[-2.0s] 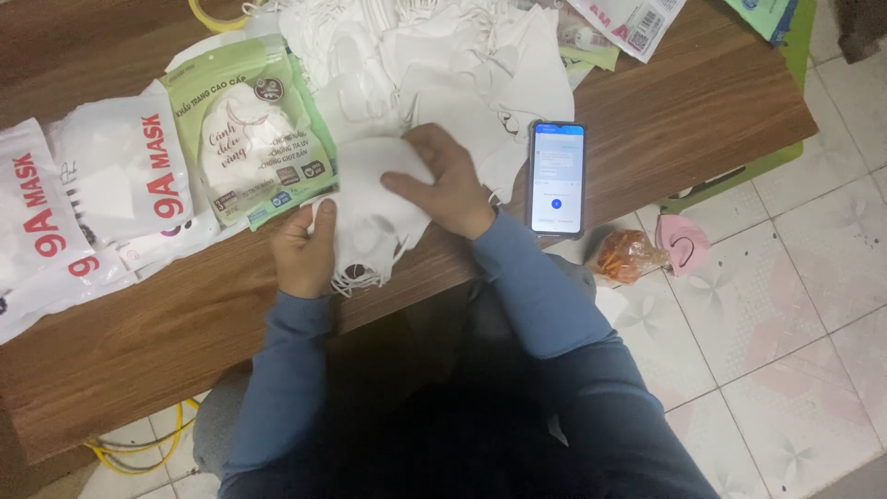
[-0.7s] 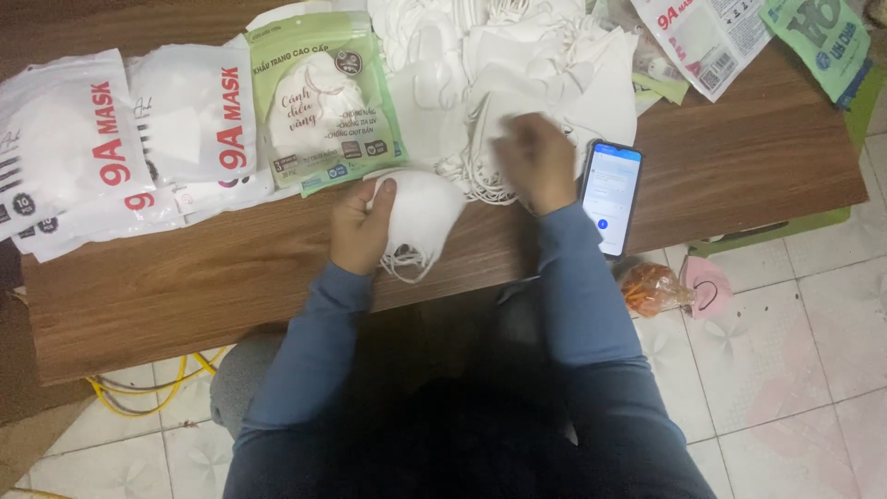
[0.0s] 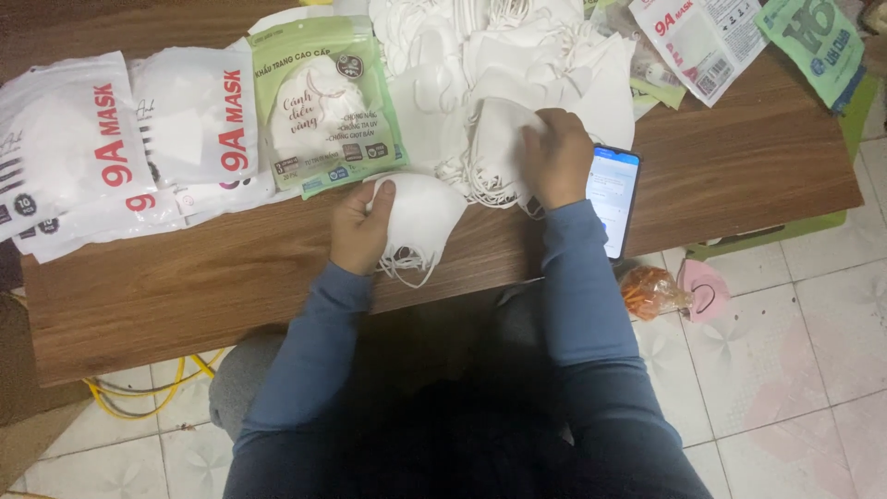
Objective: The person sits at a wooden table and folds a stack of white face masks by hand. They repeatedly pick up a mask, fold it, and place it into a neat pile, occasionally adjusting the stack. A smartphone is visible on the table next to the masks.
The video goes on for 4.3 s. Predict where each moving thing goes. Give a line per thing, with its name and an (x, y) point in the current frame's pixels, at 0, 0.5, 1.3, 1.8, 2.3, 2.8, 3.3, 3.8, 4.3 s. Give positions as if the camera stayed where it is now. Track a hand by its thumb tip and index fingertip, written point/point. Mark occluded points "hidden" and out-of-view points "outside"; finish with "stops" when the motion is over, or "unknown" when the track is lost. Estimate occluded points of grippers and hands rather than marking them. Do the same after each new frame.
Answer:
stack of white face masks: (419, 219) (426, 218) (415, 212) (416, 213) (418, 217) (421, 221) (438, 217) (434, 226) (434, 225)
white face mask: (503, 143) (437, 205) hidden hidden hidden hidden hidden hidden hidden
white face mask: hidden hidden (509, 141) (509, 141) (509, 141) (526, 138) (475, 201) hidden hidden
left hand: (389, 181)/(399, 182) (385, 175)/(403, 179) (386, 175)/(393, 174) (385, 174)/(393, 174) (391, 182)/(392, 177) (400, 204)/(411, 192) (408, 187)/(414, 183) (412, 193)/(411, 192) (410, 194)/(411, 195)
right hand: (531, 124)/(541, 109) (452, 179)/(456, 171) (636, 223)/(620, 195) (642, 218)/(623, 193) (521, 147)/(540, 113) (514, 154)/(543, 123) (473, 170)/(475, 155) (518, 144)/(532, 123) (547, 124)/(553, 118)

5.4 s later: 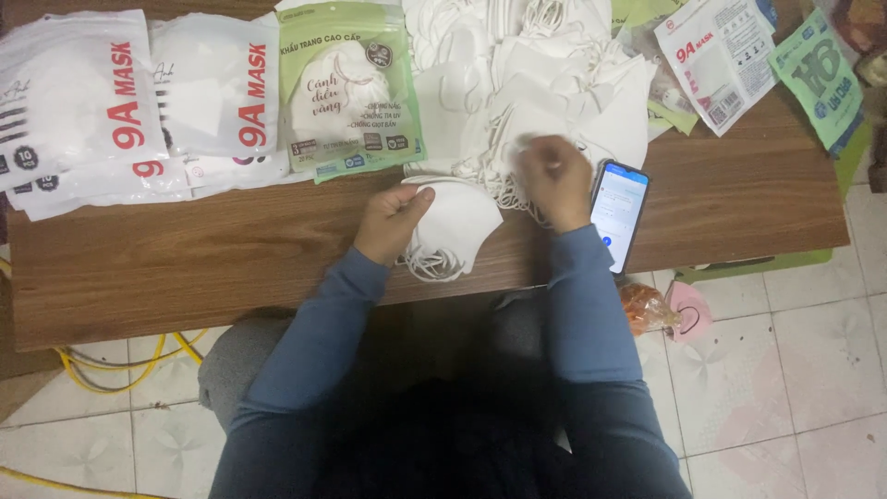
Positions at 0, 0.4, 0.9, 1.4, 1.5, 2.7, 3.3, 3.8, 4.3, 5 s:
white face mask: (529, 139) (528, 144) (521, 157) (473, 213) (471, 218) hidden hidden hidden hidden hidden
white face mask: hidden hidden hidden hidden hidden (521, 154) (463, 211) hidden hidden hidden
white face mask: hidden hidden hidden hidden hidden hidden hidden (530, 139) (527, 160) (454, 211)
left hand: (431, 190)/(437, 194) (434, 193)/(439, 194) (425, 184)/(431, 182) (427, 182)/(433, 185) (429, 183)/(437, 190) (423, 184)/(430, 182) (422, 181)/(432, 181) (416, 177)/(426, 171) (409, 175)/(417, 170) (421, 178)/(428, 167)
right hand: (519, 152)/(524, 141) (526, 160)/(561, 131) (549, 142)/(552, 137) (491, 185)/(495, 173) (481, 189)/(484, 180) (544, 145)/(555, 134) (472, 191)/(477, 186) (521, 153)/(524, 147) (548, 148)/(556, 147) (471, 187)/(477, 184)

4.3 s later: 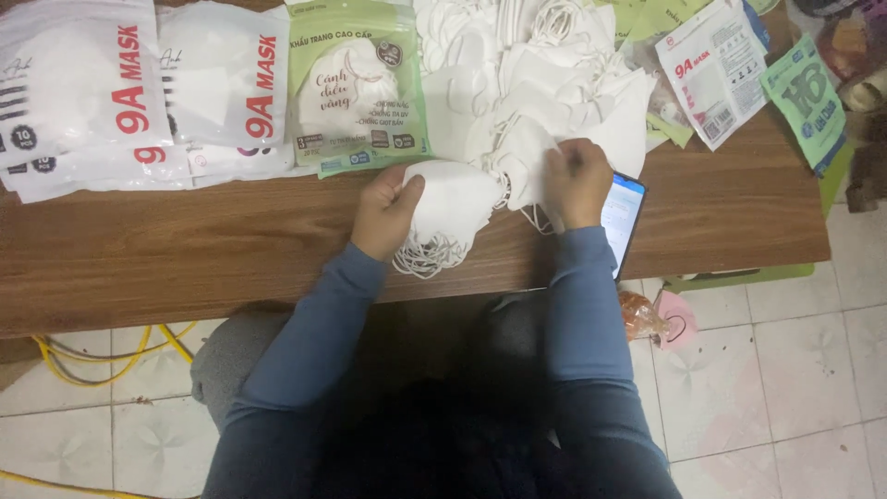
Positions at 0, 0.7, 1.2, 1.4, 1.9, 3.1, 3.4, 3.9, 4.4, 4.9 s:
white face mask: (531, 164) (460, 210) hidden hidden hidden hidden hidden hidden hidden hidden
white face mask: hidden hidden (533, 135) (532, 148) (530, 154) (457, 208) hidden hidden hidden hidden
white face mask: hidden hidden hidden hidden hidden (531, 146) (531, 146) (537, 137) (460, 212) hidden
left hand: (418, 172)/(425, 168) (431, 175)/(437, 165) (426, 181)/(418, 145) (422, 183)/(434, 175) (426, 199)/(440, 183) (433, 182)/(435, 186) (437, 187)/(441, 189) (434, 181)/(437, 185) (447, 190)/(448, 193) (441, 191)/(443, 188)
right hand: (553, 152)/(560, 152) (477, 187)/(483, 185) (511, 159)/(519, 151) (536, 165)/(568, 139) (558, 157)/(568, 146) (533, 165)/(564, 141) (532, 165)/(564, 141) (567, 140)/(567, 137) (471, 198)/(473, 192) (536, 137)/(571, 115)

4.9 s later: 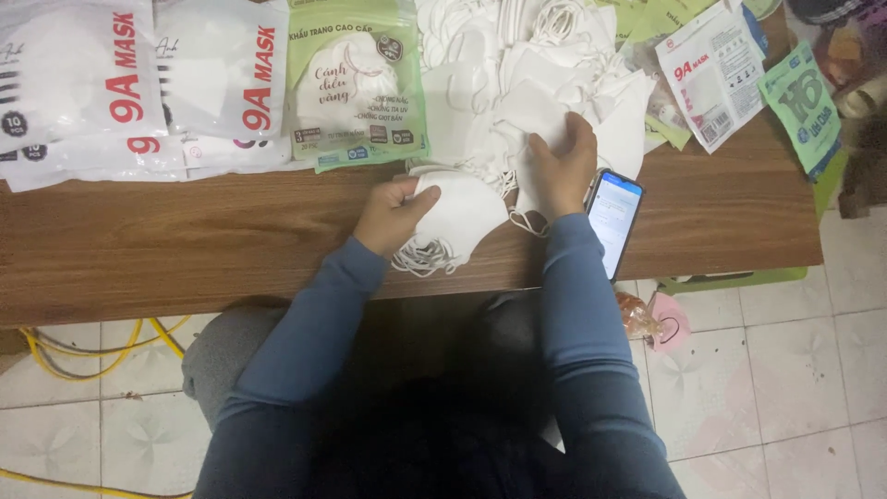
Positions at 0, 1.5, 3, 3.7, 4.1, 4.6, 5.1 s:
stack of white face masks: (455, 216) (356, 139) (433, 183) (446, 201) (449, 204) (440, 199) (417, 183)
bunch of white face masks: hidden (429, 218) (551, 138) (553, 130) stops
white face mask: hidden hidden hidden hidden hidden (452, 192) (474, 195)
left hand: (441, 187)/(443, 185) (327, 130)/(341, 114) (406, 157)/(401, 142) (428, 170)/(435, 159) (429, 172)/(441, 167) (408, 165)/(403, 150) (396, 153)/(390, 145)
right hand: (536, 136)/(572, 115) (440, 215)/(466, 177) (590, 135)/(608, 122) (472, 175)/(473, 166) (465, 178)/(472, 158) (485, 183)/(492, 167) (512, 190)/(513, 174)

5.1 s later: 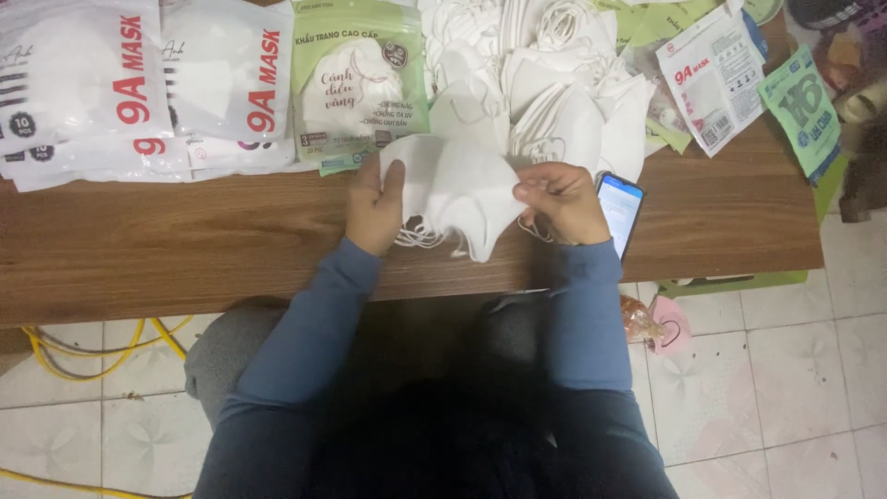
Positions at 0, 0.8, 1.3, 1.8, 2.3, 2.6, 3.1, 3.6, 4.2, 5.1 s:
stack of white face masks: (419, 184) (446, 199) (443, 197) (448, 206) (451, 204) (449, 204) (453, 211) (453, 206) (450, 205) (437, 201)
white face mask: (475, 197) (578, 137) (569, 147) (466, 210) hidden hidden hidden hidden hidden hidden
white face mask: hidden hidden hidden hidden (573, 131) (571, 136) (472, 214) hidden hidden hidden
white face mask: hidden hidden hidden hidden hidden hidden hidden (569, 132) (565, 139) (505, 203)
left hand: (398, 154)/(392, 147) (426, 183)/(440, 177) (427, 183)/(434, 173) (438, 177)/(438, 172) (425, 172)/(427, 174) (424, 171)/(427, 174) (431, 172)/(438, 179) (433, 175)/(435, 177) (426, 172)/(431, 176) (421, 165)/(427, 171)
right hand: (514, 191)/(514, 176) (571, 147)/(609, 128) (593, 146)/(598, 147) (494, 181)/(501, 174) (567, 146)/(594, 128) (576, 140)/(591, 131) (479, 188)/(486, 180) (578, 140)/(586, 126) (562, 149)/(604, 122) (533, 163)/(535, 156)

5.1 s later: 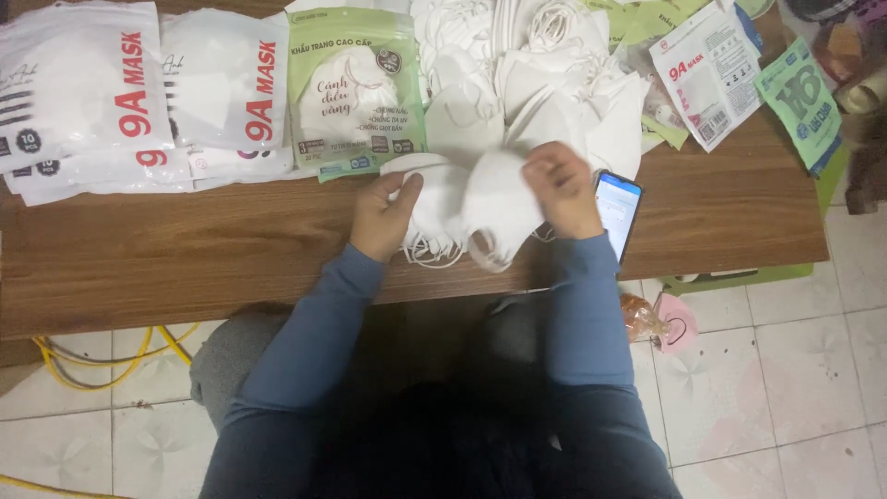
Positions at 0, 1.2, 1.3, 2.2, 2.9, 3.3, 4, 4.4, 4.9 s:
stack of white face masks: (432, 204) (451, 213) (450, 212) (452, 221) (458, 227) (455, 220) (456, 230) (456, 223) (450, 219)
white face mask: (500, 204) (457, 213) hidden hidden hidden hidden hidden hidden hidden
white face mask: hidden (550, 145) (545, 150) (460, 220) hidden hidden hidden hidden hidden
white face mask: hidden hidden hidden hidden (548, 146) (561, 147) (464, 228) hidden hidden
left hand: (415, 169)/(422, 175) (427, 181)/(427, 180) (425, 180)/(425, 179) (439, 192)/(437, 190) (443, 205)/(443, 198) (436, 201)/(441, 187) (439, 191)/(448, 194) (436, 191)/(439, 187) (425, 187)/(431, 176)
right hand: (527, 163)/(528, 157) (547, 148)/(562, 143) (557, 143)/(575, 139) (456, 212)/(467, 182) (542, 158)/(577, 125) (585, 137)/(592, 136) (459, 202)/(464, 191) (499, 164)/(504, 154) (540, 157)/(578, 126)

